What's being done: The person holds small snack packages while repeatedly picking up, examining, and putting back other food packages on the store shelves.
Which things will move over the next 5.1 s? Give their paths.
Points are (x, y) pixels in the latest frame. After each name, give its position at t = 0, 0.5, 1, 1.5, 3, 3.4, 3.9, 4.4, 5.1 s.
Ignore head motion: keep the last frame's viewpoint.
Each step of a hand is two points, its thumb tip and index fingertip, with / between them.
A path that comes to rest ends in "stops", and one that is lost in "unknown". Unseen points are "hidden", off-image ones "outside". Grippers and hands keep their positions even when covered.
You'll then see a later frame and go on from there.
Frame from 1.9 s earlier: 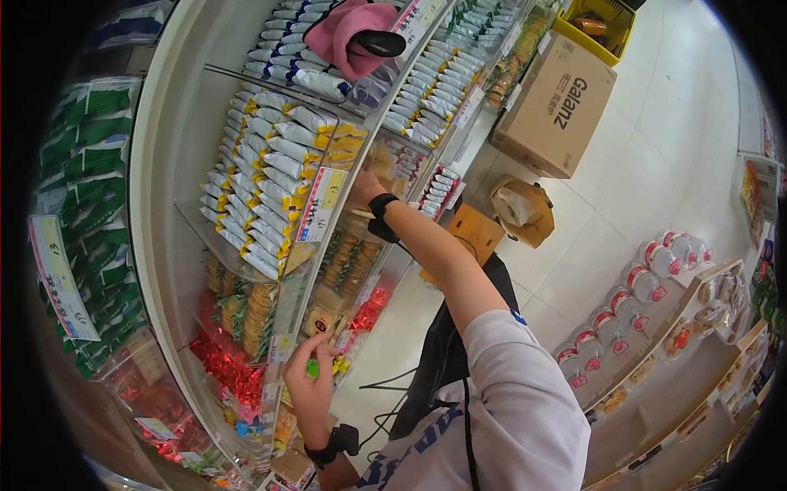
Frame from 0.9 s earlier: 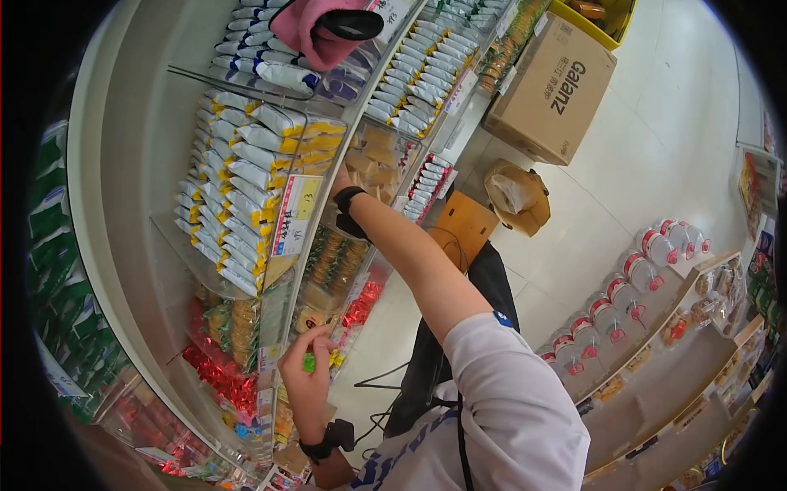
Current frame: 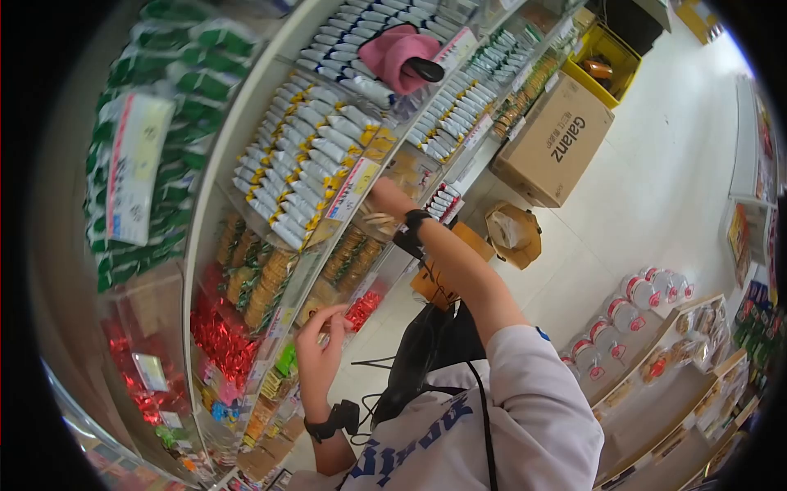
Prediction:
clear-wrapped biscuit packets: hidden (383, 304) (358, 335) (321, 329) (318, 328) (324, 315) (328, 334) (328, 342) (335, 318)
left hand: (339, 317)/(343, 309) (367, 323)/(352, 293) (366, 347)/(358, 328) (324, 329)/(326, 311) (299, 317)/(306, 302) (314, 300)/(323, 288) (322, 324)/(322, 311) (322, 331)/(321, 319) (318, 303)/(325, 292)
right hand: (363, 193)/(365, 189) (385, 289)/(383, 278) (393, 241)/(393, 232) (389, 210)/(393, 203) (382, 225)/(377, 216) (344, 331)/(329, 327) (400, 206)/(403, 196) (397, 206)/(403, 193) (352, 296)/(356, 283)

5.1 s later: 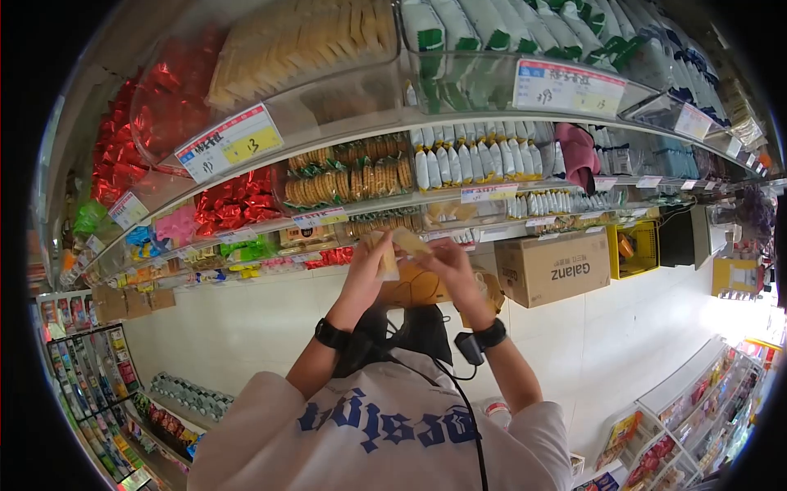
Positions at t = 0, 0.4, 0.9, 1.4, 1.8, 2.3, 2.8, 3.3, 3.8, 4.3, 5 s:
clear-wrapped biscuit packets: (386, 258) (383, 256) (350, 269) (346, 269) (357, 262) (356, 254) (368, 244) (363, 255) (352, 264) (384, 262) (365, 273)
clear-wrapped biscuit packet: hidden hidden hidden hidden hidden (435, 219) (379, 242) hidden hidden hidden hidden
left hand: (389, 237)/(390, 231) (390, 248)/(386, 232) (356, 265)/(351, 241) (351, 261)/(348, 240) (362, 255)/(359, 232) (365, 243)/(363, 225) (362, 232)/(369, 216) (366, 242)/(366, 226) (355, 252)/(351, 237) (385, 247)/(390, 234) (357, 265)/(369, 237)
right hand: (422, 256)/(428, 248) (408, 260)/(413, 256) (458, 207)/(464, 199) (455, 212)/(461, 203) (459, 201)/(461, 193) (441, 223)/(436, 227) (383, 242)/(391, 224) (444, 215)/(448, 211) (452, 202)/(460, 194) (418, 263)/(423, 234) (436, 231)/(431, 226)

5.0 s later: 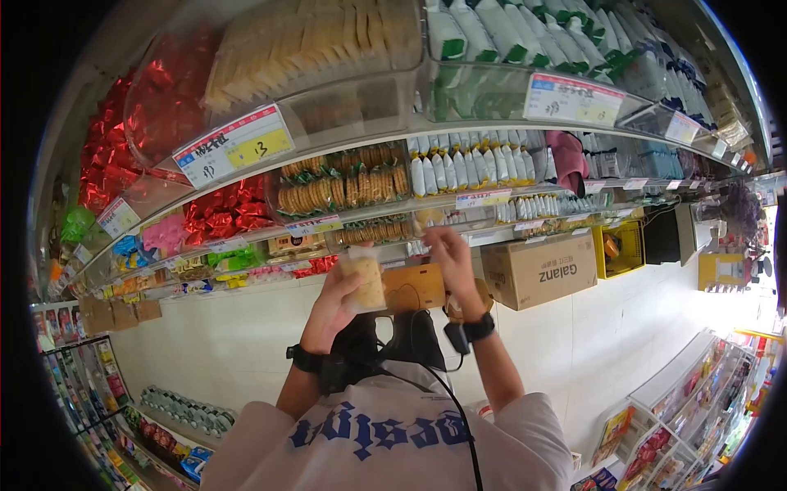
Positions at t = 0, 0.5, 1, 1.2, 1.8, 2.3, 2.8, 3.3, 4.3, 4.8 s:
clear-wrapped biscuit packets: (364, 281) (333, 294) (321, 279) (308, 273) (193, 302) (132, 312) (113, 315) (115, 322) (147, 84) (197, 107)
clear-wrapped biscuit packet: hidden hidden (445, 252) (438, 263) (211, 307) hidden hidden hidden hidden hidden
left hand: (356, 273)/(366, 245) (325, 288)/(329, 261) (324, 282)/(320, 241) (317, 275)/(310, 226) (199, 313)/(180, 228) (95, 344)/(111, 220) (77, 331)/(96, 220) (80, 321)/(102, 227) (131, 272)/(170, 263) (138, 279)/(184, 279)
right hand: (431, 237)/(426, 232) (429, 218)/(441, 204) (451, 254)/(453, 246) (452, 282)/(454, 261) (208, 333)/(203, 265) (154, 339)/(149, 263) (130, 346)/(123, 279) (125, 365)/(109, 250) (117, 101)/(172, 37) (162, 142)/(232, 97)

